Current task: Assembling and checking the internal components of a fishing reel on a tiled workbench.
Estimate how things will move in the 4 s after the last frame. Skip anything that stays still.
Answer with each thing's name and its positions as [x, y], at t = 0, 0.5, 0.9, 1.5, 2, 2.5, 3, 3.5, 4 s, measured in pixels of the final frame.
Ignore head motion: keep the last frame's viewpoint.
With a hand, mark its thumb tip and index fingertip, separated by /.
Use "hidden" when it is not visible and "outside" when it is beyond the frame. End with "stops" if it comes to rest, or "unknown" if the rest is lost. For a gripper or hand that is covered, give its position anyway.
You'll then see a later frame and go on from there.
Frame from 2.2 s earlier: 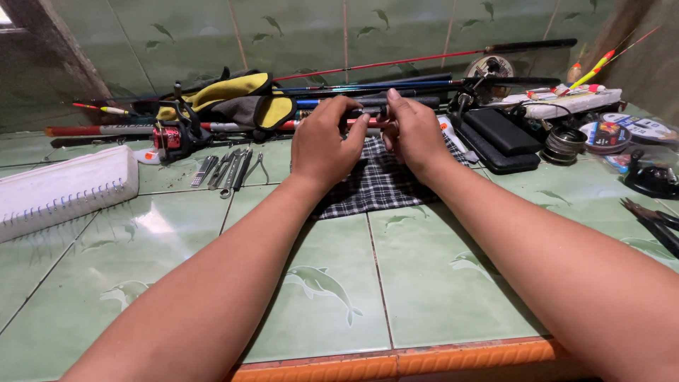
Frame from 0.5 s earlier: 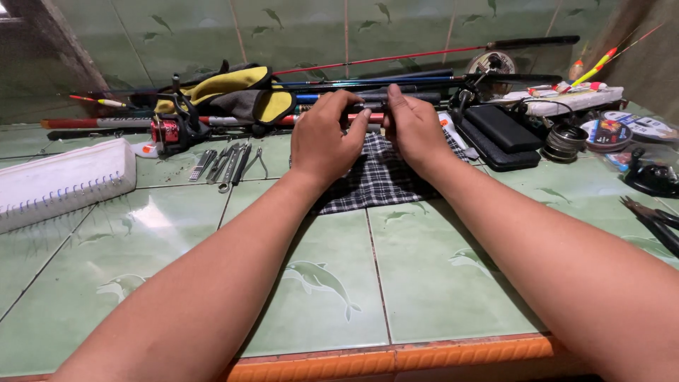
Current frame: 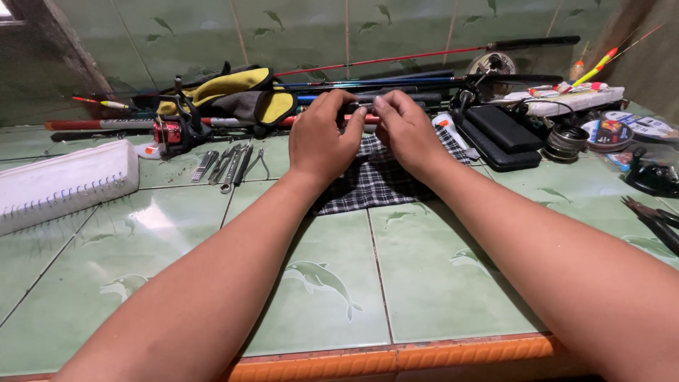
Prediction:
right hand: [374, 98]/[367, 111] [376, 97]/[373, 100] [379, 92]/[376, 109] [376, 99]/[369, 89] [385, 85]/[381, 121] [383, 95]/[380, 80] [381, 87]/[377, 121] [371, 99]/[366, 90] [380, 82]/[379, 127]

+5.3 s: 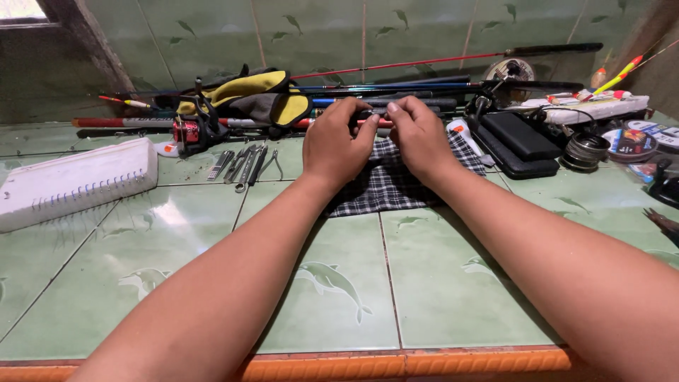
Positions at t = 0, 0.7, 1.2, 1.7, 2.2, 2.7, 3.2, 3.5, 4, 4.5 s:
right hand: [390, 105]/[385, 117] [389, 110]/[384, 108] [402, 97]/[391, 117] [394, 105]/[387, 132] [380, 114]/[376, 104] [404, 93]/[389, 118] [394, 96]/[386, 131] [386, 111]/[381, 100] [399, 95]/[388, 130] [391, 103]/[383, 120]

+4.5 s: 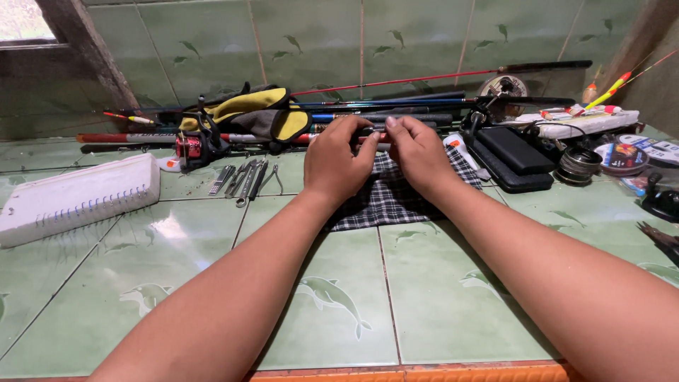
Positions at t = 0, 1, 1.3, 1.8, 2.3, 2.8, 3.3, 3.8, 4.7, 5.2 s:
right hand: [388, 121]/[381, 137] [389, 120]/[389, 127] [379, 129]/[376, 130] [379, 130]/[381, 115] [397, 115]/[385, 141] [394, 119]/[388, 143] [385, 130]/[382, 122] [400, 110]/[393, 144] [397, 122]/[388, 120] [394, 113]/[381, 145]

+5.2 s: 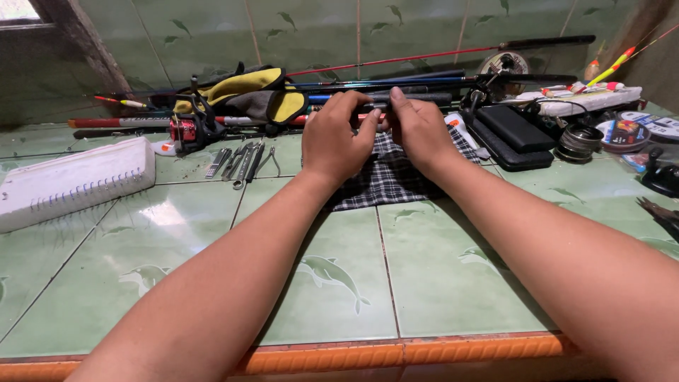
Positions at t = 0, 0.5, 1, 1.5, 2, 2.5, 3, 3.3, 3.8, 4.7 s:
black reel crank handle: [375, 107] [374, 106] [368, 104] [372, 103] [369, 102] [347, 90] [360, 95] [361, 92] [364, 96] [370, 98]
left hand: [378, 114]/[371, 102] [376, 112]/[369, 102] [371, 110]/[364, 101] [375, 111]/[368, 101] [372, 114]/[369, 100] [352, 95]/[346, 80] [356, 96]/[350, 80] [357, 97]/[357, 79] [362, 95]/[362, 84] [366, 96]/[360, 88]
right hand: [390, 89]/[377, 124] [392, 94]/[384, 111] [382, 107]/[374, 96] [395, 92]/[380, 105] [386, 98]/[377, 106] [395, 96]/[388, 106] [375, 114]/[374, 97] [379, 111]/[380, 116] [384, 103]/[382, 111] [381, 102]/[400, 121]

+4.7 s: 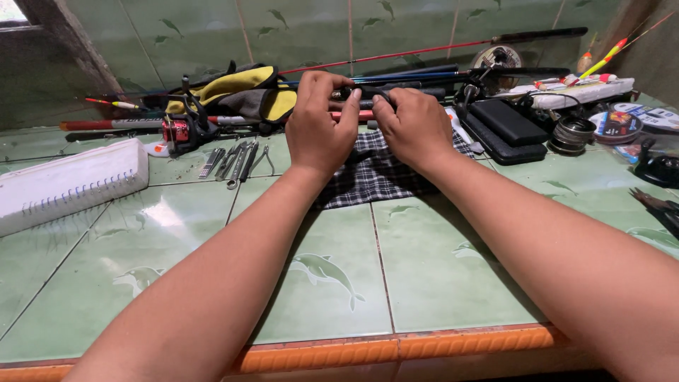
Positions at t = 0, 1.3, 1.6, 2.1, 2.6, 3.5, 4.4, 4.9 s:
black reel crank handle: [363, 93] [364, 91] [358, 100] [360, 96] [430, 78] outside outside outside
left hand: [359, 91]/[353, 84] [358, 97]/[362, 74] [359, 100]/[356, 78] [353, 98]/[354, 80] [421, 79]/[423, 72] outside outside outside
right hand: [374, 97]/[394, 117] [364, 102]/[368, 103] [370, 118]/[366, 104] [379, 101]/[383, 88] [454, 76]/[446, 67] outside outside outside

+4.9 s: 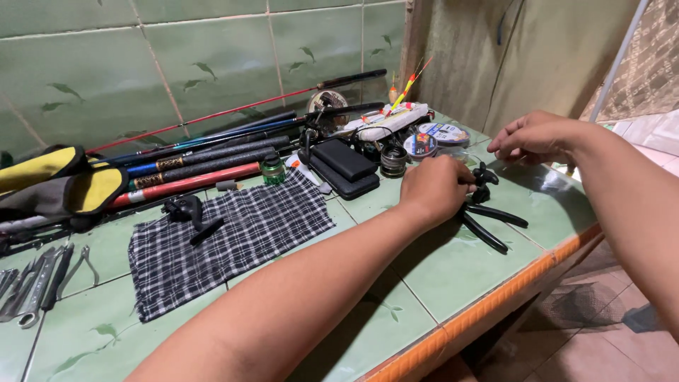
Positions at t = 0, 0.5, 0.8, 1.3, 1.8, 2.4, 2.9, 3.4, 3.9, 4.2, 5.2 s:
black reel crank handle: [483, 181] [468, 197] [468, 197] [468, 197] [468, 197] hidden hidden hidden hidden hidden hidden
black spinning reel body: [188, 213] [188, 213] [188, 213] [180, 212] [160, 209] [155, 175] [147, 181] [151, 192] [159, 213] [157, 221] [114, 247]
left hand: [471, 188]/[473, 181] [387, 187]/[418, 158] [269, 193]/[297, 162] [93, 203]/[104, 184] [72, 206]/[103, 196] [115, 196]/[100, 166] [122, 195]/[103, 166] [138, 211]/[116, 175] [152, 242]/[125, 212] [150, 249]/[127, 226] outside
right hand: [497, 154]/[491, 152] [475, 110]/[457, 107] [362, 113]/[346, 106] [159, 232]/[151, 223] [139, 248]/[138, 242] [177, 169]/[166, 170] [154, 196]/[166, 166] [168, 194]/[169, 186] [184, 207]/[186, 200] [183, 215]/[188, 208] outside

